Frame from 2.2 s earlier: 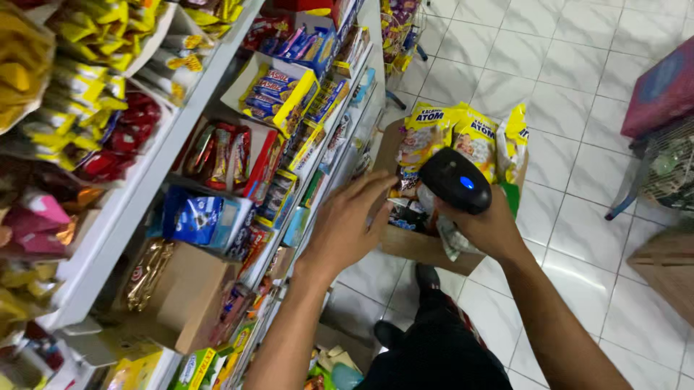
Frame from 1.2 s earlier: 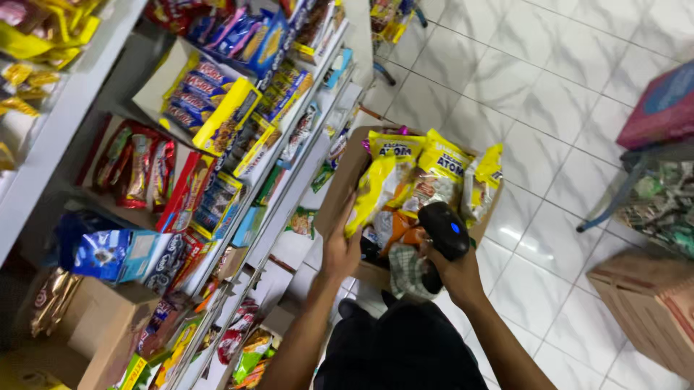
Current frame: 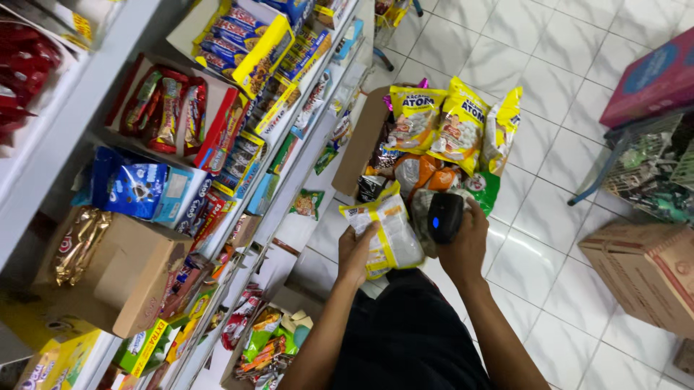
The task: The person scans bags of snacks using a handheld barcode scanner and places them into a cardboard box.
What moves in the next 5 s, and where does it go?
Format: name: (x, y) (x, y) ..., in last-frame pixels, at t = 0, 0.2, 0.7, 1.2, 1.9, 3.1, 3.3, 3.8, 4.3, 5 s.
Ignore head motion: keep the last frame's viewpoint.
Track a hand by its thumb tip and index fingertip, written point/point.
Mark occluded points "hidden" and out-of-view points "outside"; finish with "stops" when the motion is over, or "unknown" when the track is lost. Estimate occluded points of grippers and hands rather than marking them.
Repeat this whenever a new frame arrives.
black handheld barcode scanner: (445, 217) (438, 215) (428, 208) (358, 218) (316, 293) (305, 329) (302, 283) (275, 324) (293, 329) (321, 275)
checkered cloth: (423, 217) (419, 216) (391, 228) (358, 247) (313, 303) (322, 341) (320, 309) (299, 342) (308, 350) (319, 308)
yellow Kacang Atom bag: (382, 232) (382, 230) (372, 223) (342, 246) (283, 287) (253, 348) (265, 355) (274, 376) (273, 364) (291, 311)
left hand: (375, 223)/(376, 219) (370, 218)/(373, 213) (366, 222)/(371, 213) (331, 231)/(346, 232) (280, 291)/(296, 287) (234, 357)/(242, 337) (233, 363)/(245, 336) (250, 357)/(263, 334) (250, 345)/(260, 324) (281, 294)/(292, 280)
right hand: (438, 228)/(458, 206) (438, 227)/(456, 205) (411, 228)/(422, 218) (357, 235)/(369, 209) (318, 305)/(316, 273) (307, 345)/(298, 318) (299, 317)/(295, 294) (267, 351)/(268, 330) (279, 351)/(283, 329) (305, 304)/(315, 290)

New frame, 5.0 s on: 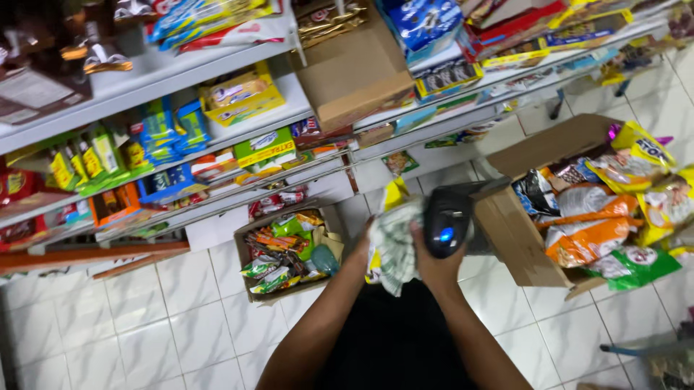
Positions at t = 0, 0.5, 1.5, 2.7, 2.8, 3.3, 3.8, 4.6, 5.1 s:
black handheld barcode scanner: (446, 221) (468, 212) (448, 238) (525, 206) (527, 199) (458, 192) (355, 248) (328, 260) (335, 223)
checkered cloth: (396, 246) (418, 235) (421, 249) (549, 190) stops
yellow Kacang Atom bag: (383, 227) (390, 234) (417, 212) (471, 210) (474, 200) (386, 191) (301, 189) (275, 197) (250, 201)
left hand: (387, 209)/(403, 207) (398, 211)/(410, 207) (411, 205)/(414, 199) (453, 192)/(452, 183) (453, 196)/(431, 175) (389, 217)/(375, 185) (310, 220)/(286, 188) (282, 232)/(261, 196) (276, 237)/(246, 194)
right hand: (411, 231)/(425, 228) (431, 220)/(442, 213) (444, 251)/(466, 224) (508, 224)/(508, 218) (503, 218)/(504, 204) (437, 209)/(440, 201) (349, 274)/(352, 254) (322, 284)/(325, 260) (309, 243)/(317, 234)

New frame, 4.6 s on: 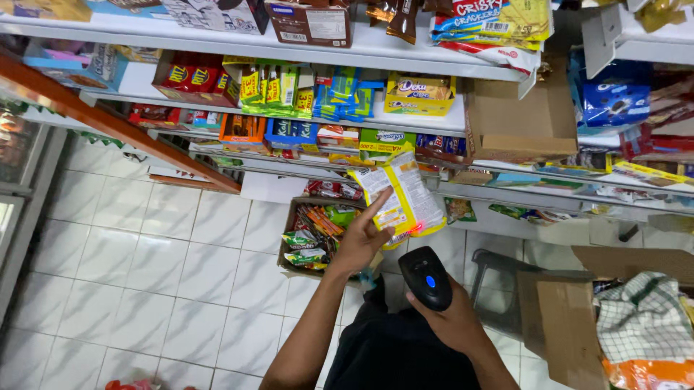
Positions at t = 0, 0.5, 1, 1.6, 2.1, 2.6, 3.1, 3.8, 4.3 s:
black handheld barcode scanner: (425, 277) (458, 249) (600, 195) hidden hidden hidden hidden hidden outside
yellow Kacang Atom bag: (399, 198) (394, 194) (524, 169) outside hidden hidden hidden hidden hidden
left hand: (393, 232)/(390, 192) (401, 236)/(401, 188) (476, 214)/(470, 153) outside unknown
right hand: (411, 296)/(419, 275) (425, 256)/(432, 250) (533, 215)/(564, 173) outside unknown

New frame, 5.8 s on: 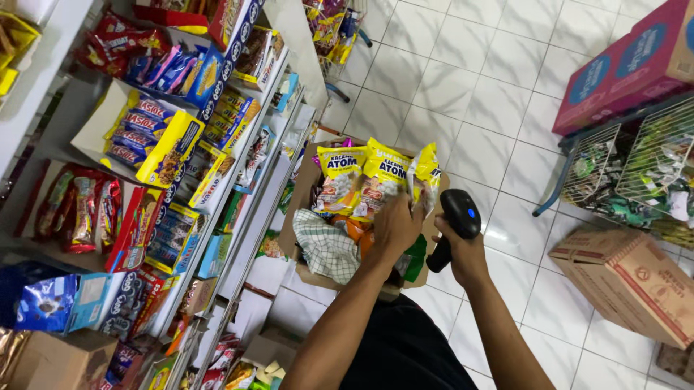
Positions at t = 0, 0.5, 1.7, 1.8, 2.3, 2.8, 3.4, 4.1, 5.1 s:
black handheld barcode scanner: (460, 214) (447, 201) (333, 241) (339, 232) (302, 303) (281, 337) (278, 332) (299, 280) (325, 241)
checkered cloth: (326, 247) (326, 247) (317, 242) (319, 245) (286, 267) (254, 311) (251, 321) (301, 329) (320, 270)
yellow Kacang Atom bag: (424, 179) (388, 209) (295, 298) (294, 298) (281, 305) (240, 316) (238, 341) (292, 334) (305, 306)
left hand: (421, 201)/(410, 202) (356, 235)/(356, 224) (277, 301)/(285, 291) (275, 302)/(285, 292) (283, 295)/(288, 287) (223, 324)/(244, 314) (217, 349)/(233, 328) (274, 313)/(291, 311) (281, 285)/(295, 277)
right hand: (439, 221)/(442, 212) (416, 216)/(421, 207) (342, 257)/(338, 232) (343, 251)/(341, 234) (311, 311)/(297, 279) (283, 342)/(271, 311) (282, 348)/(270, 311) (288, 312)/(289, 288) (323, 261)/(330, 246)

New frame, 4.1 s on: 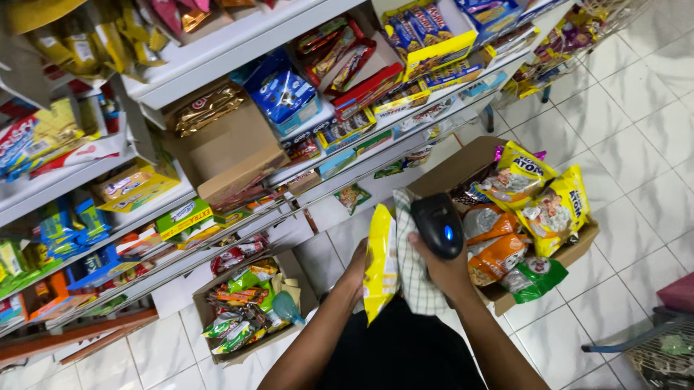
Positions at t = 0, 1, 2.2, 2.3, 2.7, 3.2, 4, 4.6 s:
black handheld barcode scanner: (437, 225) (443, 220) (354, 241) (342, 259) (318, 301) (298, 282) (281, 182) hidden
checkered cloth: (418, 260) (426, 237) (437, 222) stops
yellow Kacang Atom bag: (380, 263) (388, 254) (288, 252) (273, 257) (242, 267) (230, 279) (169, 248) hidden
left hand: (379, 237)/(392, 247) (379, 225)/(396, 228) (320, 284)/(298, 247) (312, 287)/(286, 249) (288, 291)/(256, 258) (262, 296)/(252, 271) (166, 280)/(161, 247) unknown
right hand: (410, 241)/(420, 226) (430, 233)/(440, 227) (343, 262)/(351, 249) (336, 284)/(343, 275) (314, 328)/(329, 324) (289, 308)/(290, 296) (258, 233)/(258, 190) unknown

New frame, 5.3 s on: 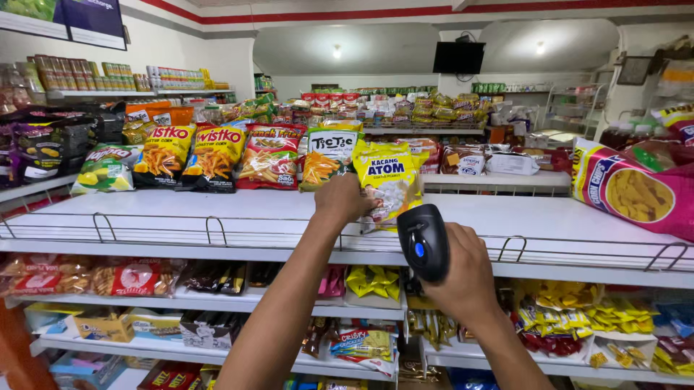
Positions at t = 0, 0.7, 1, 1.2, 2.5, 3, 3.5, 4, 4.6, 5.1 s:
black handheld barcode scanner: (423, 243) (416, 247) (417, 243) (442, 243) outside outside outside outside outside outside
left hand: (377, 200)/(359, 190) (406, 217)/(398, 220) (411, 221)/(411, 212) (414, 221)/(417, 201) outside outside outside outside outside outside
right hand: (421, 260)/(429, 229) (417, 266)/(424, 229) (419, 266)/(423, 229) (427, 263)/(440, 233) outside outside outside outside outside outside

